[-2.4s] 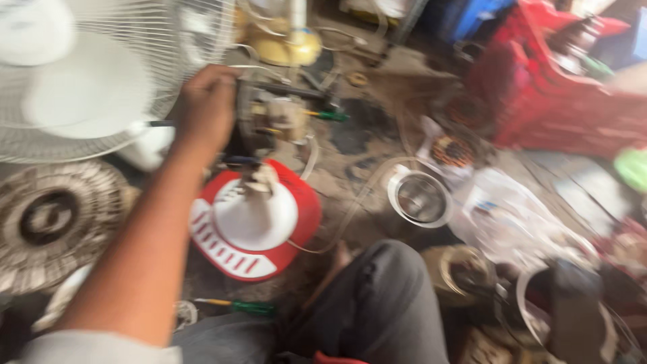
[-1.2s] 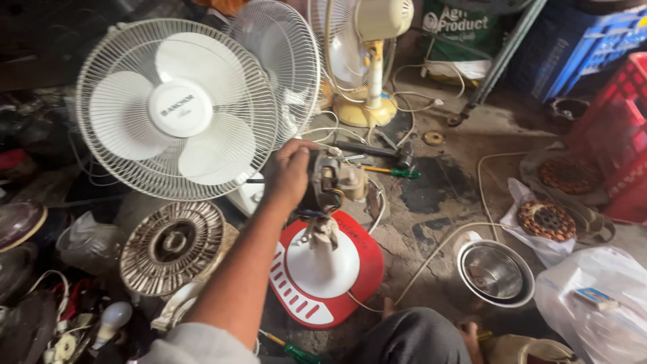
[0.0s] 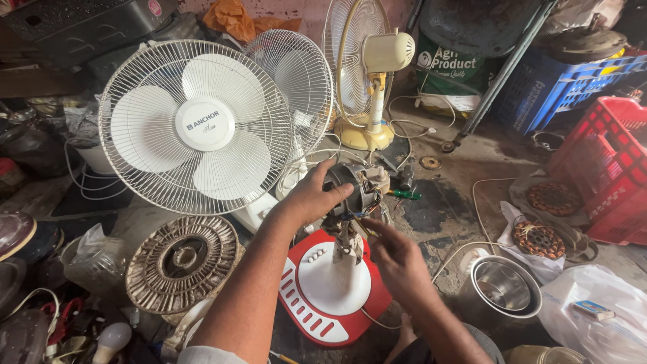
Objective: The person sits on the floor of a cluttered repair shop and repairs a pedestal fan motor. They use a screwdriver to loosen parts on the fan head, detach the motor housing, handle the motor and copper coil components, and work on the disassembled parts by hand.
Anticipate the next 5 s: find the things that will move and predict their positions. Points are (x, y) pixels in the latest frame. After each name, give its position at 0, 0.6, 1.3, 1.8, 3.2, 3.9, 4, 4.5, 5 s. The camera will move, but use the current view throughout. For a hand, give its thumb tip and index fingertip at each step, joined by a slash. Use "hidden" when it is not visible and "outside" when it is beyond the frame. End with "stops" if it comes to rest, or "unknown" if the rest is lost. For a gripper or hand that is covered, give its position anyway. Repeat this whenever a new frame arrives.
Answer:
yellow-handled screwdriver: (365, 230) (355, 233) (427, 272) (383, 279) (372, 232) (359, 224) (370, 233) hidden hidden
motor stator with copper coils: (348, 188) (349, 190) (351, 188) (341, 194) (318, 205) (315, 205) (316, 205) (330, 202) (344, 199)
rear motor housing with gearbox and rotor shaft: (374, 184) (374, 185) (380, 197) (355, 226) (298, 243) (297, 247) (296, 245) (338, 239) (374, 198)
round metal front motor housing: (333, 185) (334, 187) (338, 183) (340, 177) (332, 201) (331, 201) (331, 200) (341, 206) (324, 197)
left hand: (351, 189)/(330, 160) (354, 190)/(324, 156) (362, 186)/(342, 167) (364, 191)/(338, 178) (335, 210)/(315, 178) (331, 211)/(313, 178) (331, 210)/(314, 177) (338, 179)/(315, 196) (316, 200)/(314, 188)
right hand: (369, 239)/(361, 221) (364, 239)/(357, 224) (428, 293)/(431, 268) (375, 286)/(376, 261) (362, 236)/(354, 221) (368, 233)/(357, 225) (373, 242)/(364, 231) (341, 323)/(346, 296) (361, 222)/(380, 154)

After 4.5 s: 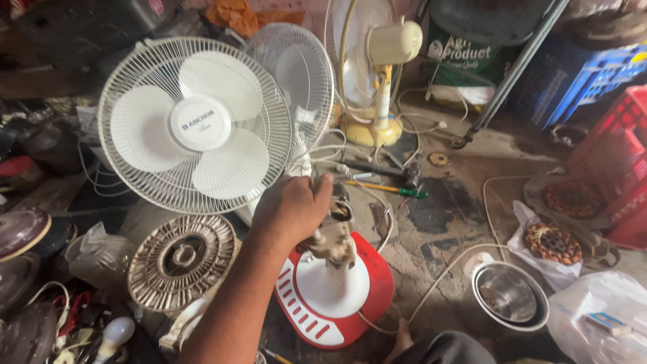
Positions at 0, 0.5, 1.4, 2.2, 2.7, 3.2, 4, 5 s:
motor stator with copper coils: (324, 203) (339, 200) (358, 202) (389, 221) (391, 226) (424, 242) (409, 288) (390, 301)
rear motor housing with gearbox and rotor shaft: (332, 241) (370, 199) hidden (428, 249) (431, 256) (462, 278) (398, 324) (370, 315)
round metal front motor housing: (337, 207) (318, 197) (334, 197) (346, 204) (350, 206) (320, 200) stops
left hand: (332, 180)/(310, 196) (311, 200)/(310, 188) (332, 209)/(343, 179) (331, 194)/(353, 164) (339, 194)/(350, 175) (323, 207)/(325, 172) (384, 349)/(351, 303) (404, 335)/(389, 294)
right hand: (338, 324)/(346, 297) (355, 225)/(376, 154) (351, 236)/(376, 189) (365, 233)/(392, 205) (365, 238)/(390, 211) (400, 254)/(426, 224) (413, 297)/(422, 280) (398, 303)/(401, 283)

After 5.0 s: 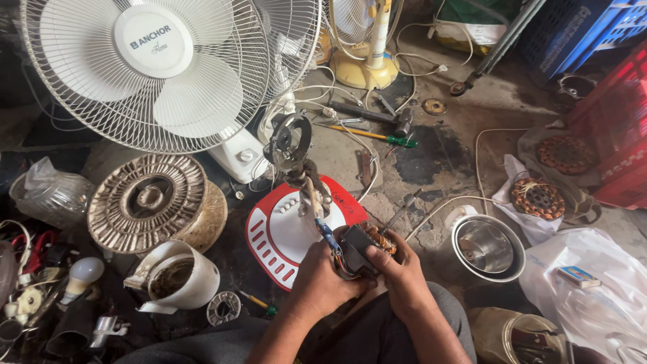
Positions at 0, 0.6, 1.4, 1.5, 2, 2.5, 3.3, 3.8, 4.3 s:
motor stator with copper coils: (366, 248) (368, 250) (397, 234) (397, 235) (406, 234) (407, 236) (392, 236) (392, 237) (387, 241)
rear motor housing with gearbox and rotor shaft: (345, 261) (347, 262) (367, 233) (367, 233) (377, 228) (377, 228) (361, 232) (361, 233) (354, 237)
left hand: (377, 282)/(365, 242) (371, 287)/(344, 226) (363, 252)/(348, 245) (366, 247)/(352, 239) (376, 245)/(365, 250) (369, 241)/(365, 251) (378, 246)/(380, 234) (378, 252)/(373, 222) (372, 258)/(369, 229)
right hand: (374, 250)/(380, 231) (381, 247)/(377, 235) (405, 236)/(397, 231) (405, 237)/(396, 231) (414, 238)/(400, 233) (413, 240)/(414, 233) (394, 248)/(407, 230) (393, 250)/(404, 231) (387, 257)/(401, 234)

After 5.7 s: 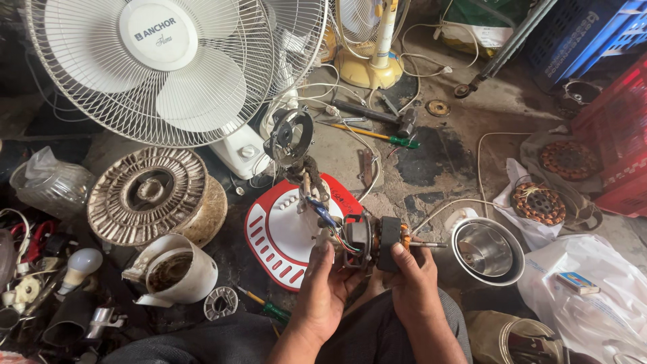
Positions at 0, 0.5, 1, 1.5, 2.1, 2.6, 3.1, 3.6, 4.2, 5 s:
motor stator with copper coils: (393, 244) (397, 242) (398, 243) (402, 244) (398, 249) (375, 249) (390, 240) (389, 241) (396, 244) (367, 236)
rear motor housing with gearbox and rotor shaft: (350, 241) (336, 240) (335, 241) (324, 236) (319, 238) (301, 231) (294, 222) (290, 232) (304, 237) (300, 223)
left hand: (323, 243)/(342, 234) (318, 244)/(330, 244) (312, 248)/(332, 245) (297, 241)/(315, 245) (288, 240)/(316, 246) (266, 232)/(297, 238) (256, 223)/(282, 227) (252, 233)/(287, 229) (281, 227)/(309, 224) (285, 219)/(307, 209)
right hand: (398, 247)/(397, 234) (405, 245)/(401, 231) (404, 247)/(407, 227) (407, 248)/(418, 222) (399, 255)/(413, 221) (371, 272)/(401, 214) (394, 244)/(406, 207) (380, 257)/(412, 205) (385, 265)/(415, 206) (356, 266)/(383, 194)

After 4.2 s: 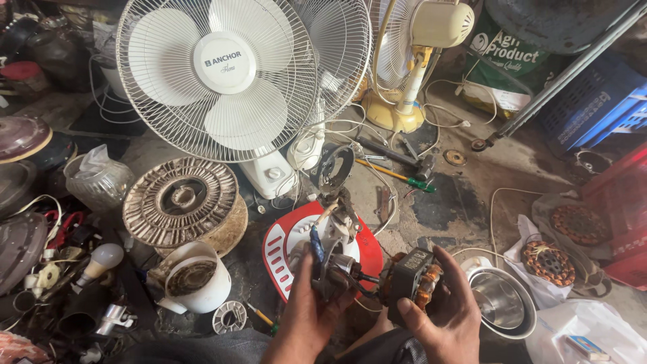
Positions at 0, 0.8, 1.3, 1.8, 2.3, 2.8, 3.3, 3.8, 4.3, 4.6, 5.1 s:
motor stator with copper coils: (413, 283) (384, 274) (394, 270) (407, 272) (411, 296) (381, 290) (360, 232) (379, 215) (381, 221) stops
rear motor housing with gearbox and rotor shaft: (326, 264) (325, 250) (319, 239) (315, 238) (312, 235) (296, 237) (299, 257) (323, 260) (326, 263) (324, 260) (323, 254)
left hand: (306, 251)/(331, 252) (312, 244)/(332, 238) (292, 222)/(315, 222) (287, 231)/(302, 221) (311, 231)/(293, 221) (303, 229)/(285, 220) (280, 228)/(305, 242) (300, 242)/(330, 250) (304, 250)/(328, 250) (308, 249)/(332, 251) (308, 250)/(323, 247)
right hand: (404, 302)/(435, 249) (376, 299)/(407, 234) (390, 283)/(418, 233) (400, 278)/(433, 243) (407, 294)/(434, 269) (385, 289)/(402, 265) (356, 251)/(384, 208) (385, 227)/(397, 190) (392, 239)/(412, 198) (402, 269)/(408, 256) (324, 277)/(343, 270)

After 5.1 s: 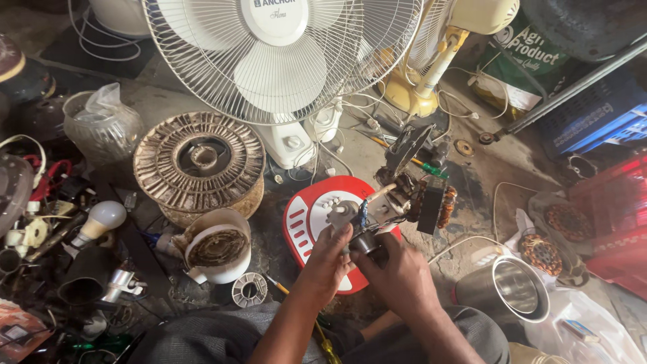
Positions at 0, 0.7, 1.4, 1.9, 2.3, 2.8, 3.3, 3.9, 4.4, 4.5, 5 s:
yellow-handled screwdriver: (328, 347) (328, 347) (328, 347) (328, 347) (328, 347) (328, 347) (328, 347) (330, 335) (438, 298) (450, 280) (404, 245)
rear motor housing with gearbox and rotor shaft: (355, 232) (354, 231) (355, 235) (354, 232) (349, 227) (345, 223) (347, 227) (353, 235) (353, 239) (355, 241) (355, 247)
left hand: (342, 227)/(351, 225) (345, 223)/(353, 223) (344, 224)/(350, 223) (340, 226)/(349, 225) (356, 242)/(347, 214) (365, 251)/(344, 212) (371, 256)/(339, 204) (379, 262)/(338, 213) (379, 263)/(338, 216) (378, 262)/(339, 216) (356, 262)/(341, 224)
right hand: (357, 256)/(373, 250) (368, 252)/(371, 255) (379, 250)/(361, 266) (383, 252)/(357, 266) (367, 265)/(378, 245) (373, 268)/(376, 248) outside/(333, 361) outside/(334, 355) (434, 305)/(438, 285) (444, 284)/(458, 268) (402, 256)/(419, 235)

